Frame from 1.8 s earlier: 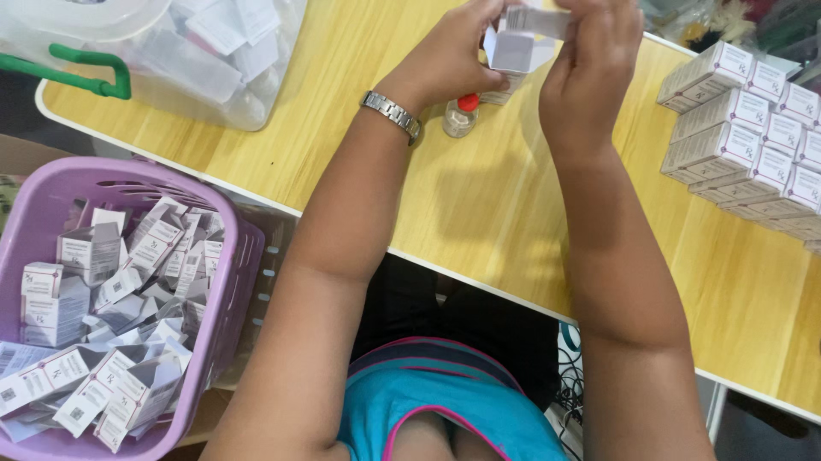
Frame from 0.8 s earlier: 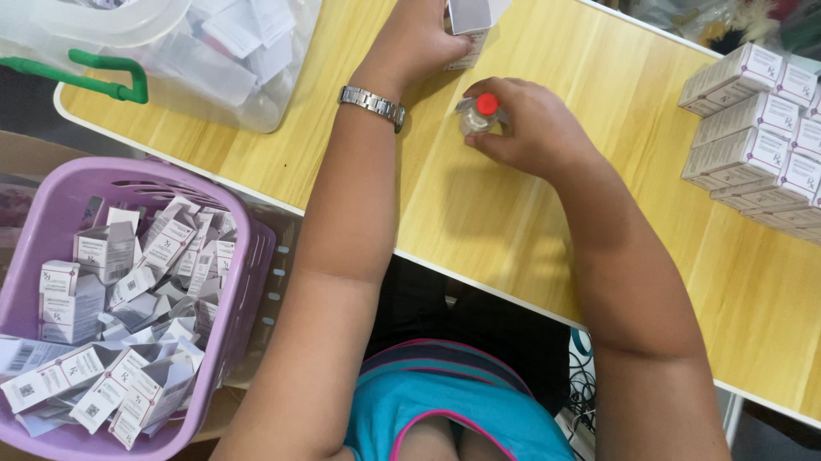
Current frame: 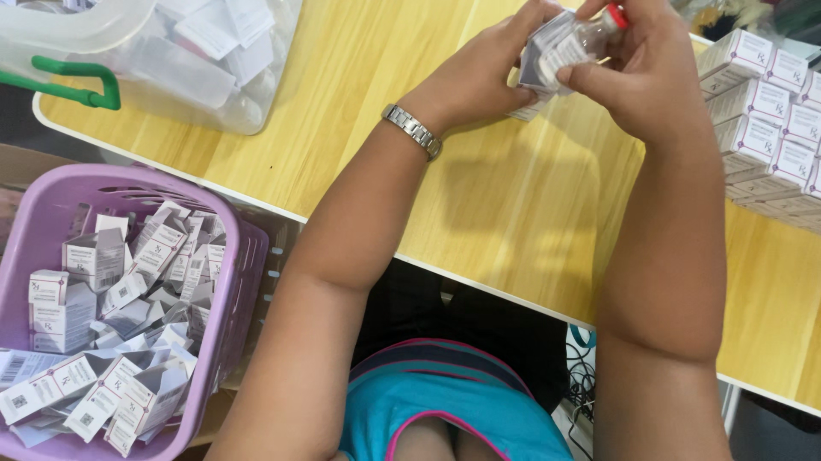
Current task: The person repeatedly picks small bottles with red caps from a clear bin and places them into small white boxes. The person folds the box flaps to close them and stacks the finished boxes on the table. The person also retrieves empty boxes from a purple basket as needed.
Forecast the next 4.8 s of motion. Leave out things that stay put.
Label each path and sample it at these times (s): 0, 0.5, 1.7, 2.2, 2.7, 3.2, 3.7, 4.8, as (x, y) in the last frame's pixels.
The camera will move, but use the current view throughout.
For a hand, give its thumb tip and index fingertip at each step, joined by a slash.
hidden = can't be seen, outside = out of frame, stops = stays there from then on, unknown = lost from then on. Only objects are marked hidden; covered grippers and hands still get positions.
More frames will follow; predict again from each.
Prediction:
small white medicine box: (536, 74) (534, 72) (530, 79) (533, 77) (525, 70) (543, 56) (545, 50) (542, 64)
small clear bottle with red cap: (584, 41) (573, 44) (567, 33) (564, 37) (542, 44) (553, 45) (548, 48) hidden
left hand: (539, 99)/(562, 26) (531, 90)/(533, 61) (531, 92)/(542, 27) (526, 87)/(540, 19) (532, 66)/(540, 7) (532, 64)/(534, 28) (527, 68)/(536, 46) (528, 74)/(528, 25)
right hand: (561, 75)/(582, 24) (569, 70)/(578, 23) (560, 40)/(572, 7) (555, 44)/(565, 22) (533, 55)/(538, 18) (530, 51)/(557, 6) (533, 54)/(564, 1) (567, 46)/(558, 29)

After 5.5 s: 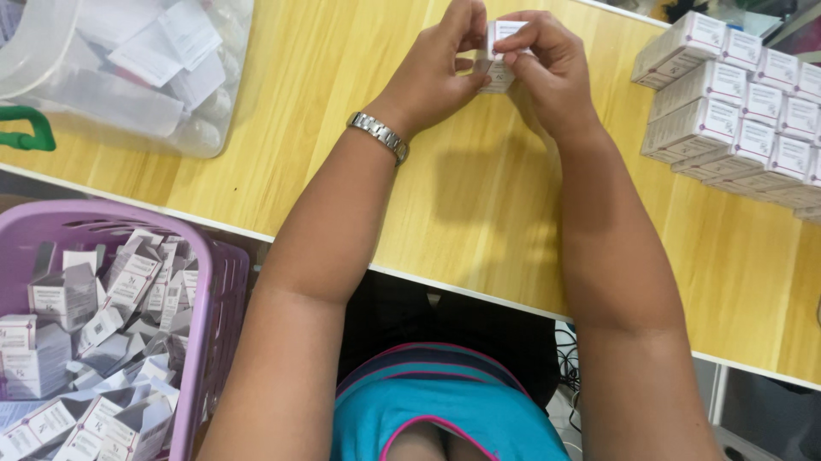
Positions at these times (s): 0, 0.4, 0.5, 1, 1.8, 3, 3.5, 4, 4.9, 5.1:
small white medicine box: (502, 58) (573, 89) (592, 92) hidden hidden hidden hidden hidden (657, 91) (657, 91)
small clear bottle with red cap: hidden hidden hidden hidden hidden hidden outside outside (491, 70) (484, 69)
left hand: (489, 72)/(479, 26) (495, 90)/(488, 40) (495, 90)/(490, 43) (490, 96)/(490, 62) (516, 89)/(520, 43) (519, 88)/(525, 67) (520, 82)/(533, 56) (500, 67)/(507, 57) (457, 54)/(473, 43) (458, 57)/(469, 50)
right hand: (504, 57)/(502, 50) (576, 101)/(581, 53) (597, 102)/(604, 54) (572, 99)/(600, 39) outside outside outside outside (458, 81)/(517, 10) (462, 106)/(499, 14)

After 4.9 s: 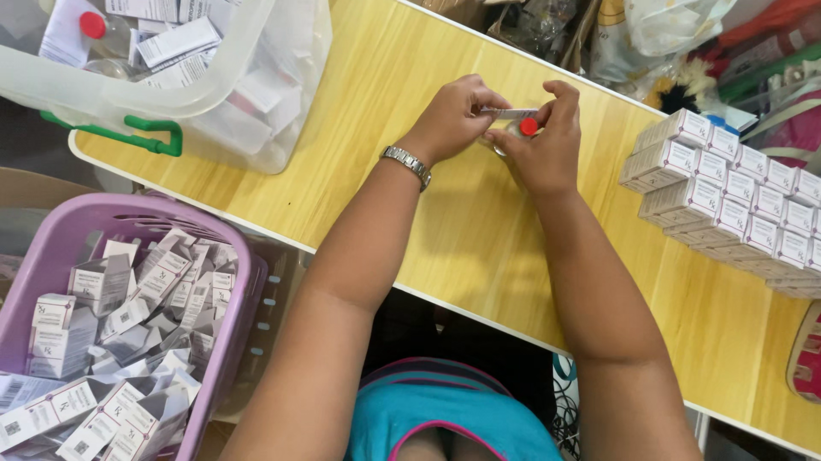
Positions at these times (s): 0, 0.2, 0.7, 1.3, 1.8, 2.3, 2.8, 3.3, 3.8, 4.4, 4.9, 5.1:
small clear bottle with red cap: (518, 133) (512, 132) (515, 128) (516, 116) (517, 115) (474, 141) (425, 171) (433, 158) stops
folded paper leaflet: (509, 113) (504, 118) (501, 124) (503, 116) (473, 137) (441, 159) (406, 184) (414, 165) (405, 131) stops
small white medicine box: hidden hidden hidden hidden hidden hidden hidden hidden (80, 300) (476, 86) (546, 46) (551, 24)
left hand: (491, 117)/(506, 109) (491, 119)/(501, 115) (497, 130)/(505, 115) (517, 126)/(510, 104) (521, 125)/(506, 89) (499, 161)/(504, 101) (85, 267)/(72, 249) (52, 287)/(50, 282) (96, 308)/(39, 269) (434, 92)/(414, 36) (534, 72)/outside (544, 35)/outside
right hand: (488, 139)/(546, 89) (489, 160)/(531, 90) (494, 149)/(519, 124) (507, 126)/(529, 105) (515, 122)/(527, 108) (499, 126)/(511, 120) (412, 192)/(422, 156) (419, 190)/(430, 141) (409, 197)/(431, 123) (499, 135)/(534, 69) (551, 85)/(597, 53) (579, 88)/(604, 50)

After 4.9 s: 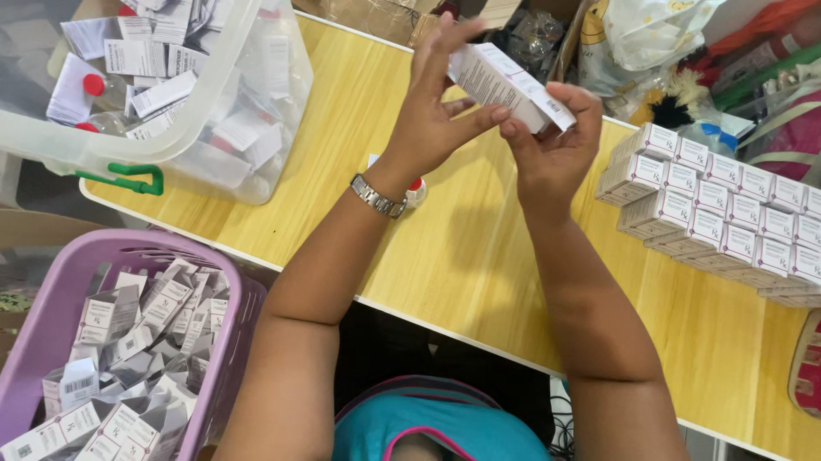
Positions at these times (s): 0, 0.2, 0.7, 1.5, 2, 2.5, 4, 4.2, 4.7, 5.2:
small white medicine box: (503, 87) (504, 68) (511, 76) (539, 86) (539, 85) (539, 94) (502, 74) (470, 96) (420, 110) (373, 88)
left hand: (495, 112)/(470, 37) (497, 79)/(487, 15) (522, 119)/(502, 15) (520, 80)/(532, 35) (522, 86)/(526, 42) (528, 128)/(532, 50) (494, 101)/(514, 36) (459, 74)/(476, 61) (424, 127)/(415, 66) (385, 106)/(366, 50)
right hand: (512, 123)/(553, 89) (538, 125)/(558, 87) (521, 117)/(552, 93) (549, 125)/(566, 97) (537, 123)/(545, 115) (540, 108)/(573, 65) (506, 139)/(536, 73) (490, 154)/(510, 79) (464, 158)/(459, 93) (412, 173)/(409, 152)

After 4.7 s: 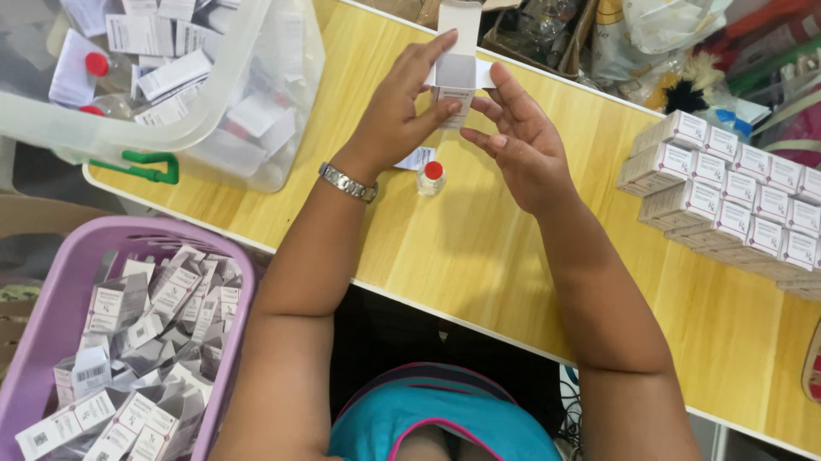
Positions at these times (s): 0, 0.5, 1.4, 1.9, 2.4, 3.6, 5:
small clear bottle with red cap: (431, 178) (431, 178) (431, 178) (448, 173) (497, 138) (498, 145) (484, 158)
folded paper leaflet: (416, 158) (416, 158) (438, 151) (432, 168) (479, 139) (478, 133) hidden
small white medicine box: (454, 87) (401, 61) (425, 80) (429, 84) (469, 99) (477, 113) (468, 126)
left hand: (456, 106)/(452, 38) (411, 81)/(396, 18) (428, 102)/(424, 40) (433, 103)/(433, 42) (470, 119)/(475, 94) (473, 137)/(481, 113) (465, 154)/(467, 116)
right hand: (497, 141)/(496, 70) (435, 155)/(433, 132) (457, 152)/(445, 136) (445, 190)/(439, 155) (493, 156)/(491, 111) (456, 174)/(505, 115) (449, 184)/(488, 120)

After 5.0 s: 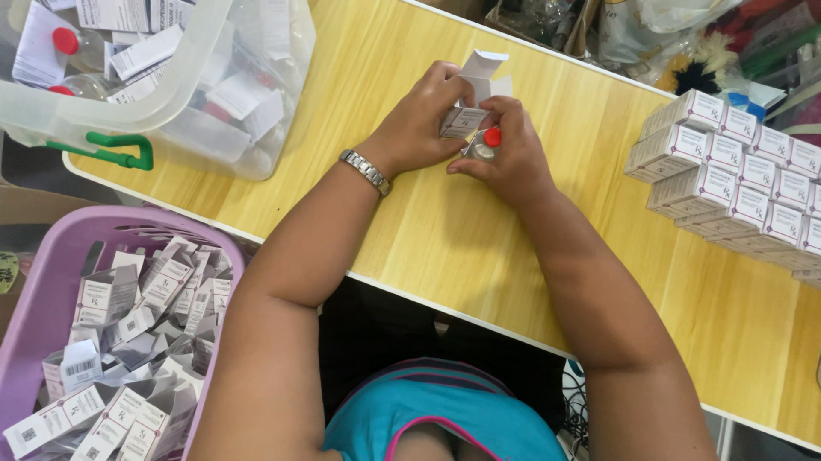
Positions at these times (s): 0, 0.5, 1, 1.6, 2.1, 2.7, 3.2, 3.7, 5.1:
small clear bottle with red cap: (485, 145) (483, 145) (487, 130) (542, 96) (524, 103) (509, 112) (506, 113) (498, 116) hidden
folded paper leaflet: hidden hidden (474, 130) (522, 98) (503, 107) (493, 110) hidden hidden hidden
small white medicine box: (468, 111) (478, 104) (470, 94) (499, 113) (491, 113) (494, 110) (494, 115) (498, 120) (500, 121)
left hand: (465, 141)/(467, 101) (468, 151)/(475, 95) (472, 143)/(463, 92) (497, 142)/(491, 86) (503, 145)/(490, 78) (499, 145)/(493, 81) (493, 146)/(489, 93) stops
right hand: (449, 173)/(488, 106) (453, 172)/(489, 91) (464, 156)/(483, 94) (510, 115)/(553, 60) (501, 121)/(534, 61) (497, 125)/(508, 63) (492, 121)/(501, 86) (486, 132)/(523, 95) (486, 133)/(504, 126)

